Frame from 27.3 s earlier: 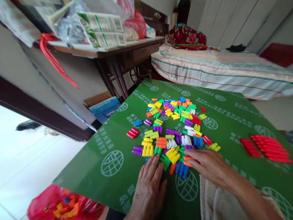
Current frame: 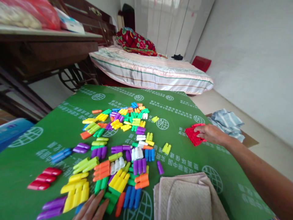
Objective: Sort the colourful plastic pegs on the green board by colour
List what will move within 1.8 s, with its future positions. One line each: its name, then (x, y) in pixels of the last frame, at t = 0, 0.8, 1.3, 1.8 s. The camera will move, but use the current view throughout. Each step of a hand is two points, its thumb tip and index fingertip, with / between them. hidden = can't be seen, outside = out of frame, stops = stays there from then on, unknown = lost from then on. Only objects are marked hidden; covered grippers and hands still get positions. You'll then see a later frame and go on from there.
large block of red pegs: (195, 134) (195, 134) (185, 146) (185, 146)
right hand: (198, 135)/(196, 136) (193, 136)/(194, 139) (125, 168)/(127, 172) (78, 197)/(82, 201)

